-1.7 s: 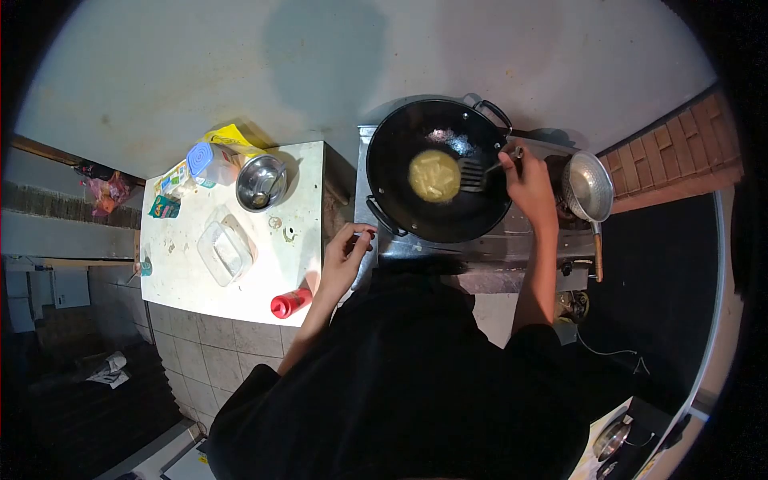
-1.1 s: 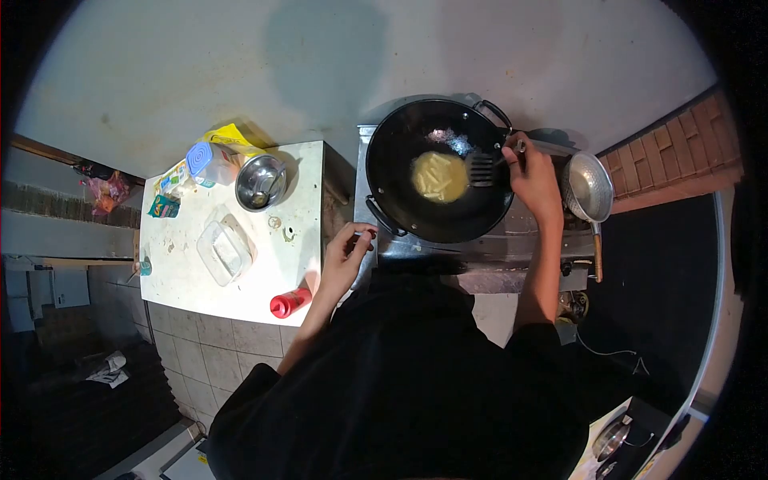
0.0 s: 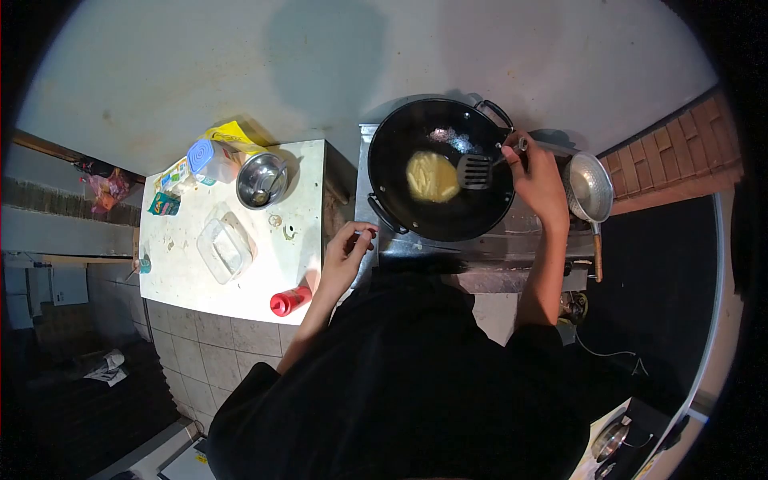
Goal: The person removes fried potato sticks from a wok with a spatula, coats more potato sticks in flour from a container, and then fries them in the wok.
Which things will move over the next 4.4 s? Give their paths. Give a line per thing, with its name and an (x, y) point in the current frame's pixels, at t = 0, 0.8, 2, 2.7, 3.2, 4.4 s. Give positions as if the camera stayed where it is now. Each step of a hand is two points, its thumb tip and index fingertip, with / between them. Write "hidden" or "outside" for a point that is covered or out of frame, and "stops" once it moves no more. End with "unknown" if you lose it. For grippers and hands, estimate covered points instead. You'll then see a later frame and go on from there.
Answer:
slotted spatula: (485, 169) (486, 173) (490, 169) (491, 167) (462, 158) (435, 161)
right hand: (508, 149)/(511, 146) (506, 149)/(511, 147) (508, 148)/(513, 145) (513, 149)/(516, 145) (494, 152)/(497, 148) (457, 158)/(460, 155)

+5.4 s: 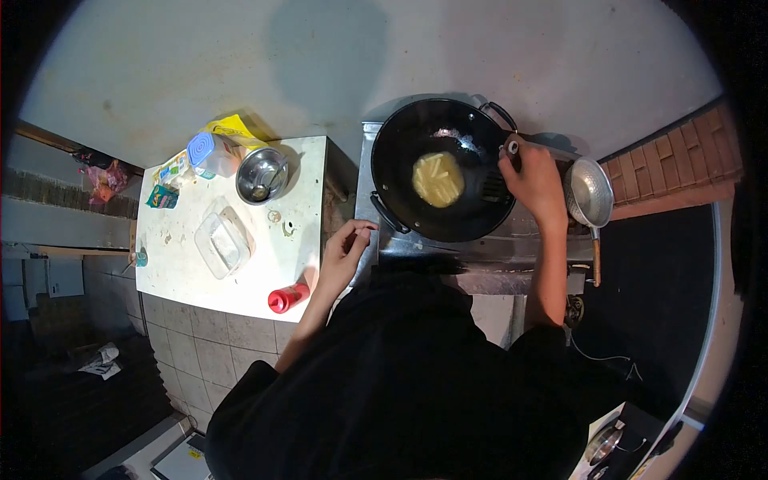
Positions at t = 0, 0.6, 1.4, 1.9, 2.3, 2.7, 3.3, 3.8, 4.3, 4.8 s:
slotted spatula: (499, 178) (460, 148) (437, 159) (440, 161) (452, 160) (492, 161) (456, 149) (479, 170) (445, 149) (480, 162)
right hand: (504, 153)/(509, 149) (482, 136)/(485, 137) (471, 141)/(472, 146) (461, 163)/(463, 156) (469, 157)/(471, 151) (513, 140)/(516, 138) (484, 144)/(487, 142) (504, 147)/(506, 146) (468, 148)/(471, 148) (503, 146)/(506, 143)

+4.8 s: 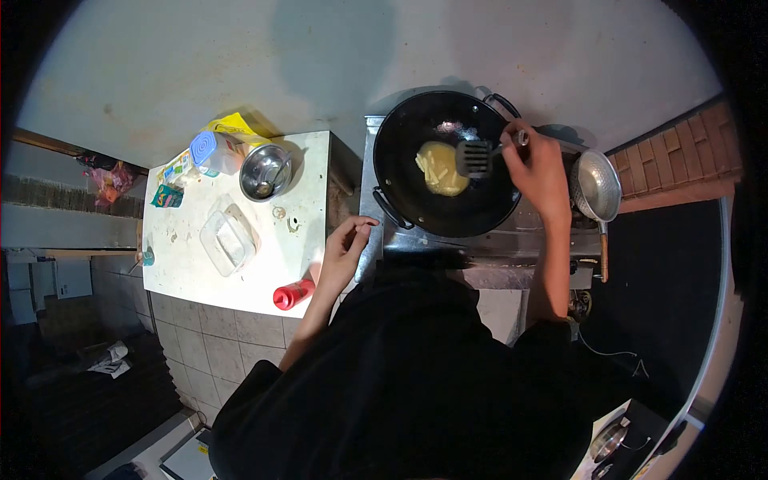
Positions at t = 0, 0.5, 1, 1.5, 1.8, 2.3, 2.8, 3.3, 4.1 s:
slotted spatula: (484, 156) (463, 160) (461, 155) (491, 168) (454, 159) (447, 155) (448, 169) (501, 159) (466, 150)
right hand: (507, 140)/(510, 136) (492, 145)/(493, 146) (492, 146)/(495, 146) (518, 143)/(520, 141) (483, 143)/(484, 147) (475, 155)/(478, 152) (464, 170)/(464, 164) (522, 144)/(523, 139) (494, 156)/(499, 156)

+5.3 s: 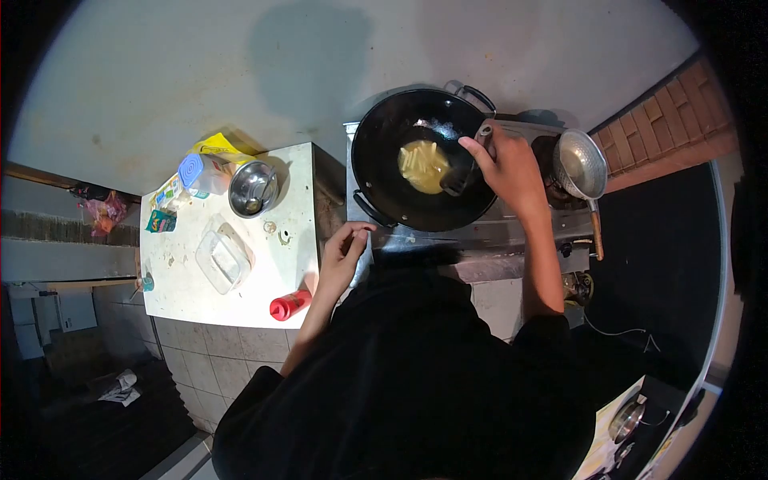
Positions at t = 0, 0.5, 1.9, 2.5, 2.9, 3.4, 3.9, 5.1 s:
slotted spatula: (466, 167) (450, 173) (450, 183) (447, 182) (447, 182) (447, 182) (447, 182) (427, 160)
left hand: (366, 232)/(374, 231) (365, 236)/(372, 234) (406, 253)/(413, 251) (482, 373)/(495, 296) (498, 428)/(509, 393) (448, 354)/(455, 337) (420, 284)/(426, 279) (347, 284)/(356, 278)
right hand: (464, 143)/(485, 128) (463, 163)/(476, 168) (501, 223)/(505, 217) (485, 392)/(490, 360) (492, 438)/(486, 413) (504, 356)/(484, 350) (498, 243)/(498, 232) (454, 167)/(452, 161)

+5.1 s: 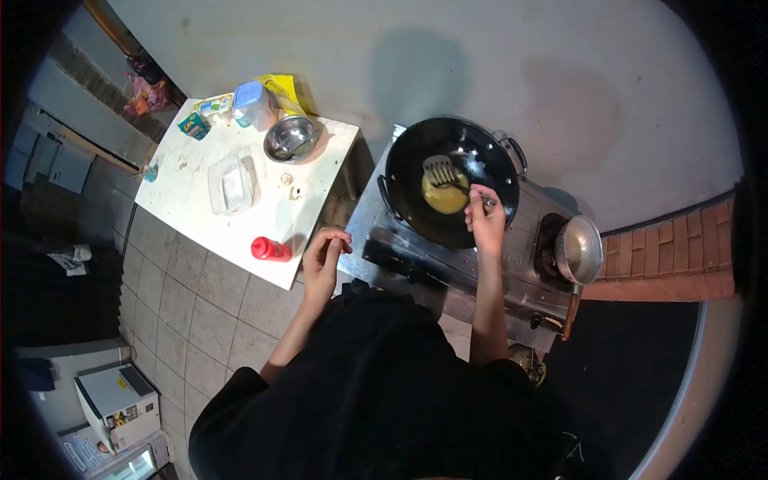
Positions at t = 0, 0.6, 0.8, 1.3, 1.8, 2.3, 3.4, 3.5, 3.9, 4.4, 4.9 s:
slotted spatula: (452, 181) (457, 186) (464, 192) (494, 203) (493, 183) (485, 179) (494, 188) (494, 188) (498, 188) (498, 186) (493, 193)
left hand: (341, 240)/(350, 239) (326, 205)/(335, 207) (320, 196)/(335, 200) (356, 205)/(365, 197) (404, 226)/(398, 198) (411, 230)/(400, 199) (412, 232)/(401, 205) (412, 232)/(401, 205) (411, 231)/(400, 206) (371, 234)/(384, 223) (368, 251)/(373, 256)
right hand: (472, 192)/(473, 188) (481, 179)/(482, 188) (489, 186)/(491, 194) (515, 207)/(516, 209) (511, 192)/(510, 195) (506, 187)/(501, 195) (513, 200)/(511, 208) (513, 200)/(510, 208) (524, 188)/(521, 200) (546, 191)/(535, 204) (541, 200)/(531, 214)

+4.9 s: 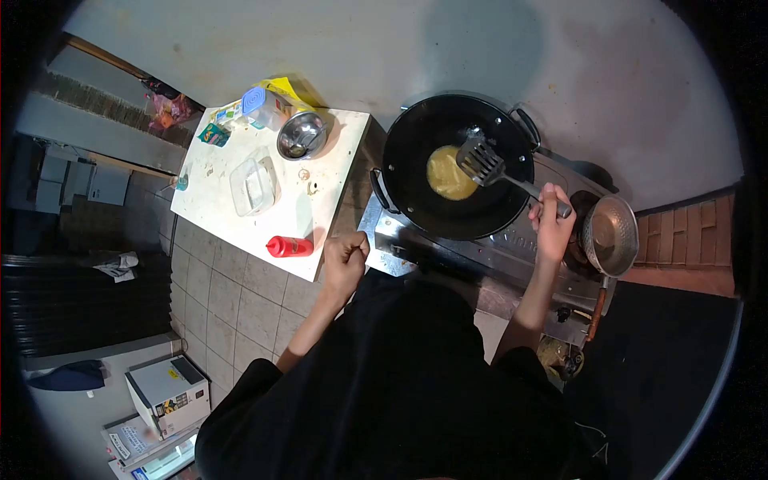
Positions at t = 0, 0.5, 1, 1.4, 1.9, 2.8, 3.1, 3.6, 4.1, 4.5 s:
slotted spatula: (500, 175) (498, 180) (512, 181) (514, 171) (507, 168) (486, 155) (500, 179) (453, 162) (504, 150) (450, 155)
right hand: (549, 183)/(540, 200) (548, 187)/(539, 204) (562, 187)/(552, 199) (550, 154)/(548, 165) (524, 133)/(530, 147) (507, 137)/(512, 148) (518, 141)/(526, 156) (484, 151)/(484, 162) (520, 128)/(527, 139) (480, 135)/(482, 149)

